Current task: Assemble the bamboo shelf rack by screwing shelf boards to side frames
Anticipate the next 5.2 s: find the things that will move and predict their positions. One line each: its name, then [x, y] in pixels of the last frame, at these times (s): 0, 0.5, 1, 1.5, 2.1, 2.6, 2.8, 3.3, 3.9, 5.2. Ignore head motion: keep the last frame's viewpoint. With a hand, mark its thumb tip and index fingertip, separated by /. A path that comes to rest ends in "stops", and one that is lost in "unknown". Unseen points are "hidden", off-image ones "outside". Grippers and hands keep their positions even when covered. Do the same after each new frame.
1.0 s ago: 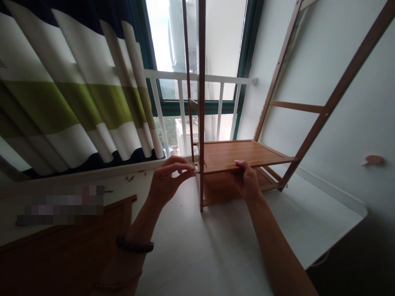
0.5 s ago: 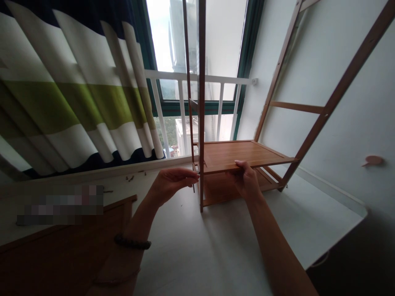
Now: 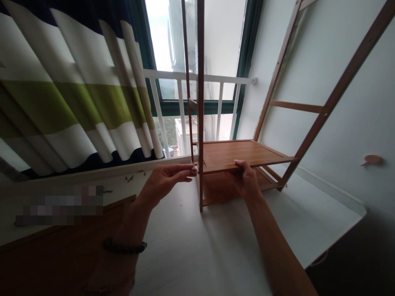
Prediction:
metal hex key: [194, 169] [192, 166] [192, 184] [195, 172] [194, 164] [192, 179] [194, 172] [195, 184] [193, 164] [192, 169]
left hand: [193, 171]/[195, 167] [194, 177]/[191, 170] [192, 181]/[195, 176] [193, 175]/[195, 171] [196, 174]/[196, 163] [193, 179]/[195, 178] [190, 176]/[193, 171] [197, 172]/[198, 179] [198, 170]/[193, 161] [193, 171]/[191, 169]

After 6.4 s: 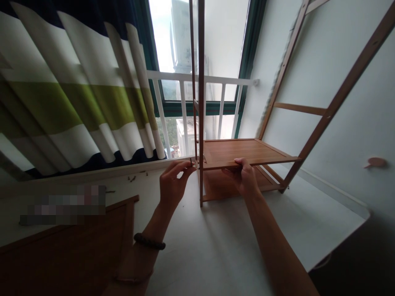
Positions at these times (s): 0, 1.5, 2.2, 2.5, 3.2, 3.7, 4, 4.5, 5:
metal hex key: [192, 163] [197, 166] [192, 163] [195, 170] [192, 159] [195, 170] [191, 180] [195, 168] [194, 174]
left hand: [196, 170]/[194, 166] [197, 166]/[197, 164] [195, 169]/[195, 162] [197, 180]/[197, 185] [196, 165]/[198, 165] [196, 174]/[195, 173] [192, 173]/[198, 173] [197, 173]/[197, 169] [197, 171]/[198, 168]

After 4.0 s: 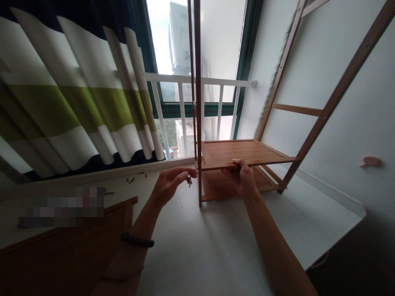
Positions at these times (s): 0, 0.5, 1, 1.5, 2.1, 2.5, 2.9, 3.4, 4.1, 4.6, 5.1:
bamboo shelf board: [243, 153] [241, 157] [243, 155] [241, 157] [239, 163] [241, 164] [247, 166] [245, 171] stops
metal hex key: [190, 180] [194, 169] [193, 174] [191, 173] [193, 177] [193, 181] [196, 194] [204, 206] [205, 204] [207, 204] [213, 199]
left hand: [191, 174]/[197, 173] [195, 174]/[196, 170] [196, 172]/[197, 169] [194, 172]/[194, 170] [197, 171]/[197, 169] [197, 172]/[197, 171] [199, 189]/[197, 189] [207, 207]/[207, 208] [208, 206]/[209, 203] stops
right hand: [234, 160]/[235, 163] [234, 161]/[236, 163] [233, 161]/[234, 162] [233, 163]/[234, 164] [235, 166]/[234, 166] [244, 163]/[235, 161] [230, 179]/[222, 180] [219, 200]/[218, 201] [209, 209]/[207, 205] [207, 208]/[207, 206] [228, 202]/[223, 200]

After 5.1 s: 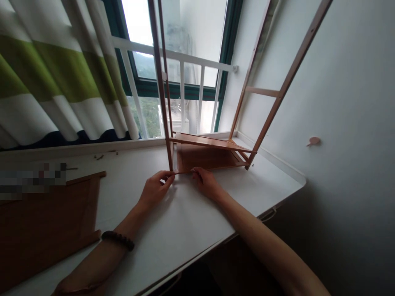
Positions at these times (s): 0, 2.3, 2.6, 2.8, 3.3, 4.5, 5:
bamboo shelf board: [209, 141] [181, 143] [185, 142] [185, 142] [184, 140] [188, 124] [187, 124]
bamboo rack frame with bottom shelf: [208, 159] [183, 163] [187, 162] [183, 162] [182, 163] [180, 159] [187, 153]
metal hex key: [183, 173] hidden hidden hidden hidden [233, 158] [244, 135]
left hand: [176, 177]/[176, 176] [141, 166]/[133, 163] [160, 172]/[145, 166] [208, 165]/[201, 161] [218, 151]/[219, 152] [222, 138]/[228, 136] [229, 134]/[231, 132]
right hand: [197, 176]/[193, 174] [229, 157]/[225, 163] [231, 157]/[226, 160] [231, 156]/[226, 159] [228, 156]/[225, 160] [230, 154]/[227, 158] [250, 128]/[245, 135]

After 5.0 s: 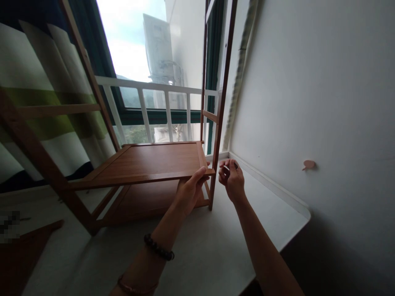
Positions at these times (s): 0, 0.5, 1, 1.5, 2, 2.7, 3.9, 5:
bamboo shelf board: [154, 163] [154, 163] [152, 162] [151, 163] [150, 166] [153, 168] [152, 169] [148, 152]
metal hex key: [226, 168] [228, 147] [228, 150] [229, 151] [230, 163] [220, 190] hidden hidden
left hand: [206, 170]/[210, 165] [206, 172]/[208, 167] [207, 174]/[208, 163] [207, 172]/[208, 161] [207, 173]/[208, 168] [205, 171]/[208, 168] [199, 175]/[199, 187] [182, 178]/[182, 172]
right hand: [232, 159]/[227, 166] [226, 137]/[220, 148] [226, 143]/[219, 152] [227, 144]/[221, 151] [228, 159]/[222, 164] [221, 187]/[218, 178] [205, 163]/[201, 173] [198, 160]/[194, 161]

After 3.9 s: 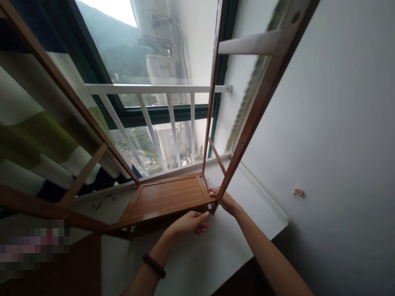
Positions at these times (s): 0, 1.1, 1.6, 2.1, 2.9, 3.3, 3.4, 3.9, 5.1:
bamboo shelf board: [169, 198] [165, 189] [169, 190] [167, 190] [172, 190] [178, 191] [179, 192] [185, 192] [186, 192]
small metal screw: hidden hidden hidden hidden [226, 187] [227, 188] [224, 190] [221, 201] [222, 204]
left hand: [209, 211]/[208, 217] [194, 206]/[194, 202] [197, 203]/[198, 200] [207, 198]/[207, 194] [206, 196]/[206, 194] [207, 197]/[206, 191] [206, 197]/[206, 194] [209, 198]/[213, 198] [211, 199]/[214, 198]
right hand: [212, 187]/[207, 192] [207, 190]/[202, 185] [207, 190]/[202, 185] [212, 186]/[207, 187] [226, 189]/[225, 187] [229, 187]/[227, 189] [228, 191]/[226, 192] [224, 199]/[221, 198] [225, 202]/[224, 202]

